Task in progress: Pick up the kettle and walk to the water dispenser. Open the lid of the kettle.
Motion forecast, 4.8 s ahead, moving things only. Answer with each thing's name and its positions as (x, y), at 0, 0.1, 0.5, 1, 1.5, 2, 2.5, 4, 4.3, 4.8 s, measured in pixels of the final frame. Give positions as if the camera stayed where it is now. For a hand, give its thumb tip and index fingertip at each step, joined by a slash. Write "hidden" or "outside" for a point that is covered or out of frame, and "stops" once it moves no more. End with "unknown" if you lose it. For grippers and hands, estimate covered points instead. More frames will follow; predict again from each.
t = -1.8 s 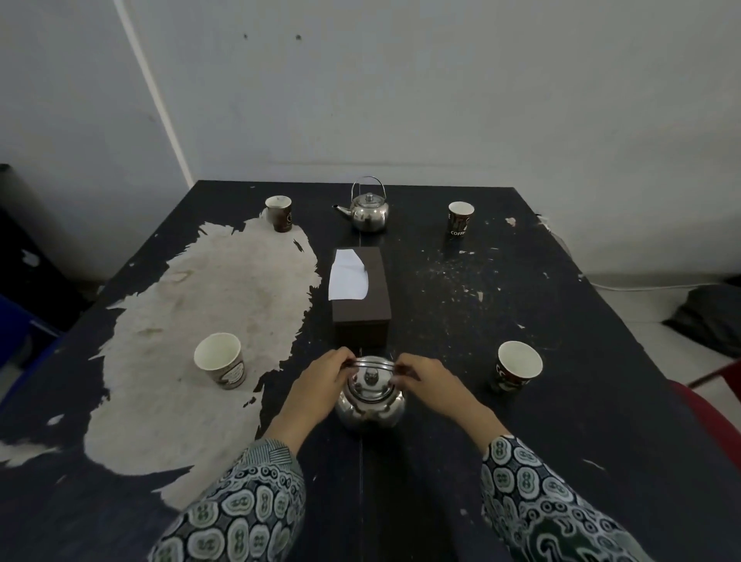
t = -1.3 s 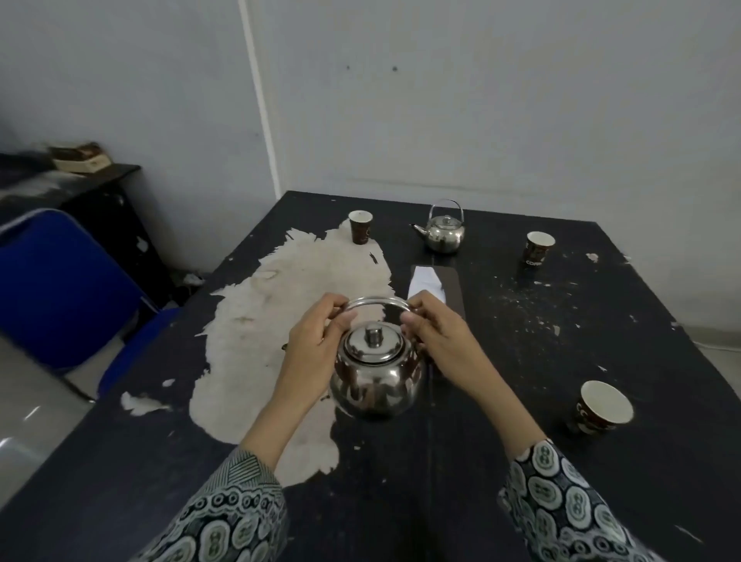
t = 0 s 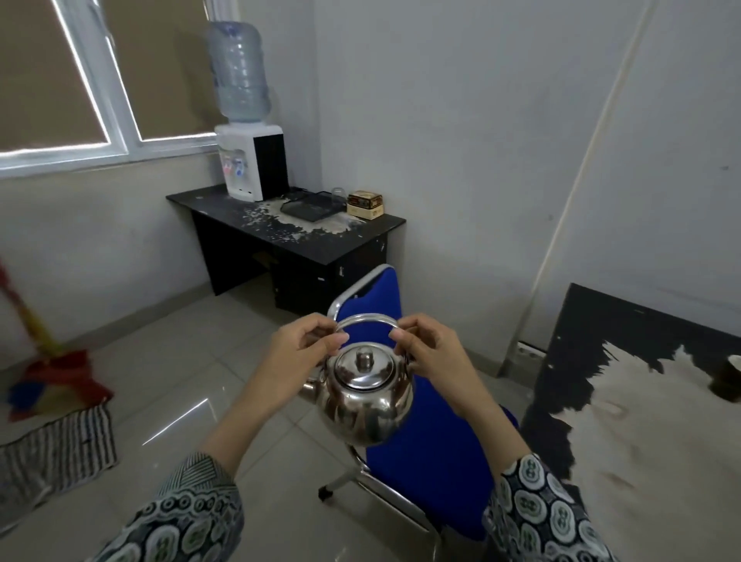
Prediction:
stainless steel kettle: (365, 396) (321, 366) (208, 292) (201, 235) (229, 193) (237, 184) (250, 185) (254, 193) stops
round steel kettle lid: (365, 366) (323, 340) (213, 274) (205, 223) (230, 185) (239, 180) (251, 182) (257, 191) stops
left hand: (340, 333)/(345, 333) (309, 316)/(312, 313) (207, 262)/(203, 255) (199, 207)/(202, 203) (225, 180)/(227, 175) (237, 177)/(240, 173) (249, 181)/(251, 179) (255, 198)/(259, 192) stops
right hand: (386, 328)/(382, 332) (352, 313)/(348, 315) (242, 259)/(237, 254) (226, 209)/(220, 202) (243, 180)/(241, 176) (251, 176)/(249, 173) (260, 183)/(259, 180) (256, 194)/(262, 193) stops

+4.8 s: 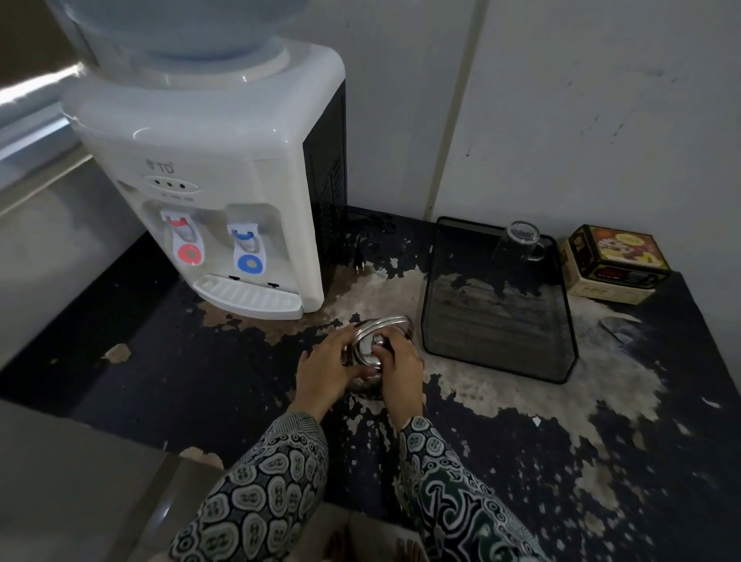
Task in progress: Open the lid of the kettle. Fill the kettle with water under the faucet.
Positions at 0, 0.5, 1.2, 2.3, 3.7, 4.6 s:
stainless steel kettle: (374, 359) (373, 360) (375, 359) (321, 364) (312, 362) (288, 367)
round steel kettle lid: (376, 344) (376, 345) (379, 342) (383, 382) stops
left hand: (378, 365)/(357, 324) (377, 364)/(358, 322) (377, 358)/(361, 323) (299, 338)/(299, 336) (318, 366)/(296, 336) (290, 398)/(259, 363)
right hand: (378, 347)/(374, 337) (378, 346)/(374, 336) (382, 340)/(377, 336) (381, 387)/(382, 374) (333, 334)/(333, 341) (311, 345)/(309, 318)

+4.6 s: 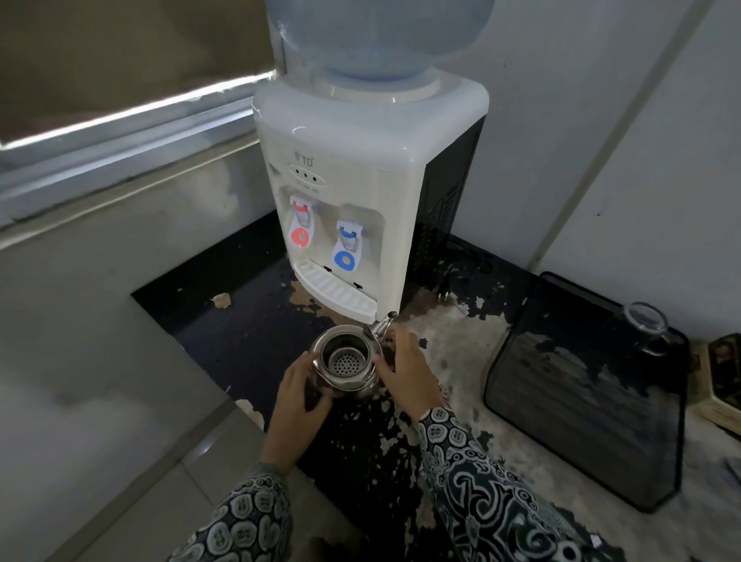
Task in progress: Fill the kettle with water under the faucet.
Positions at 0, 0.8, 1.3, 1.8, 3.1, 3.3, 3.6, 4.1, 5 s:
stainless steel kettle: (346, 364) (333, 346) (318, 299) (321, 289) (327, 282) (332, 281) stops
left hand: (339, 393)/(324, 350) (340, 381)/(317, 326) (318, 331)/(307, 281) (314, 319)/(316, 270) (320, 289)/(320, 247) (335, 306)/(321, 242) (343, 308)/(326, 248) stops
right hand: (373, 352)/(380, 327) (363, 374)/(346, 356) (344, 330)/(323, 306) (328, 301)/(331, 292) (316, 283)/(354, 268) (324, 279)/(363, 263) (343, 260)/(363, 263) (343, 257)/(339, 269) (356, 291)/(357, 269)

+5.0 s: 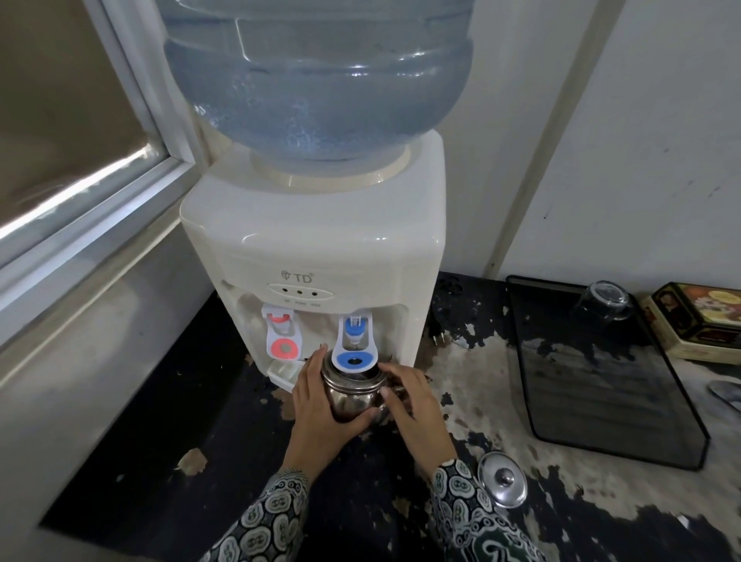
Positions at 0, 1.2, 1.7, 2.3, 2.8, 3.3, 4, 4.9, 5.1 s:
left hand: (378, 413)/(326, 347) (378, 414)/(324, 350) (379, 414)/(326, 352) (379, 413)/(327, 352) (381, 416)/(327, 353) (379, 416)/(328, 354) (378, 416)/(329, 355) (380, 415)/(332, 354) (379, 419)/(335, 362)
right hand: (383, 389)/(377, 366) (383, 387)/(379, 366) (385, 388)/(379, 367) (385, 387)/(378, 368) (399, 371)/(394, 355) (373, 350)/(363, 350) (368, 353)/(368, 356) (388, 370)/(394, 375) (394, 377)/(411, 373)

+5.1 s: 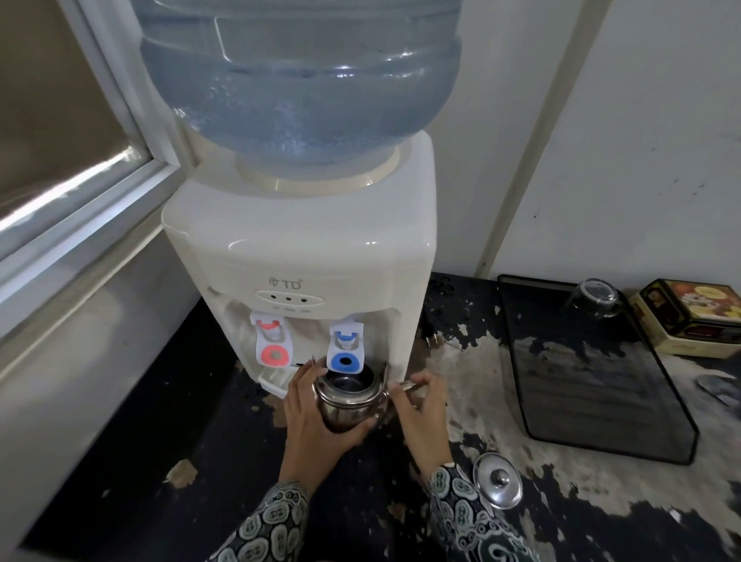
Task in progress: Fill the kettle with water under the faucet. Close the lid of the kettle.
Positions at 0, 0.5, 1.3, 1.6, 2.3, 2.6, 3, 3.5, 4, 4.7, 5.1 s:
stainless steel kettle: (350, 397) (358, 420) (420, 516) (428, 522) (420, 521) (410, 527) (417, 533) (426, 521) (426, 531) outside outside
round steel kettle lid: (498, 480) (498, 480) (498, 480) (486, 475) (436, 452) (403, 495) (405, 497) (415, 497) (414, 502) (432, 538) outside
left hand: (373, 424)/(327, 368) (388, 468)/(341, 421) outside/(403, 536) outside/(399, 515) outside/(373, 491) outside/(379, 494) outside/(401, 507) outside/(405, 474) (417, 506)/(401, 486) (422, 540)/(429, 551) outside
right hand: (387, 381)/(404, 376) (381, 430)/(408, 382) (455, 514)/(462, 462) (503, 485)/(492, 461) (450, 468)/(439, 444) (415, 507)/(400, 481) (417, 508)/(398, 483) (428, 553)/(412, 481) (439, 520)/(431, 487) (449, 520)/(452, 525) outside

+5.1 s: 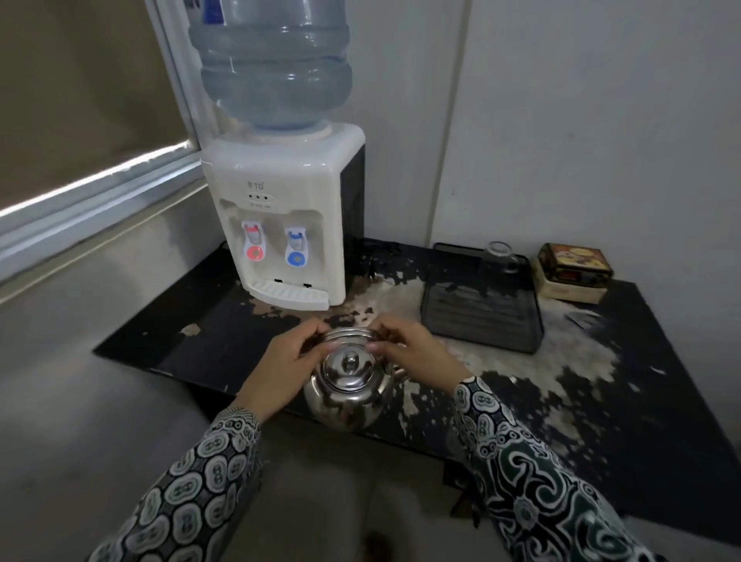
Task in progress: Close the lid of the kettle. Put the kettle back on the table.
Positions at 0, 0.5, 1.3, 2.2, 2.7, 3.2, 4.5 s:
stainless steel kettle: (350, 386) outside hidden hidden hidden hidden hidden
round steel kettle lid: (350, 365) outside hidden hidden hidden hidden hidden
left hand: (339, 344)/(340, 348) outside unknown
right hand: (365, 346)/(368, 347) outside unknown

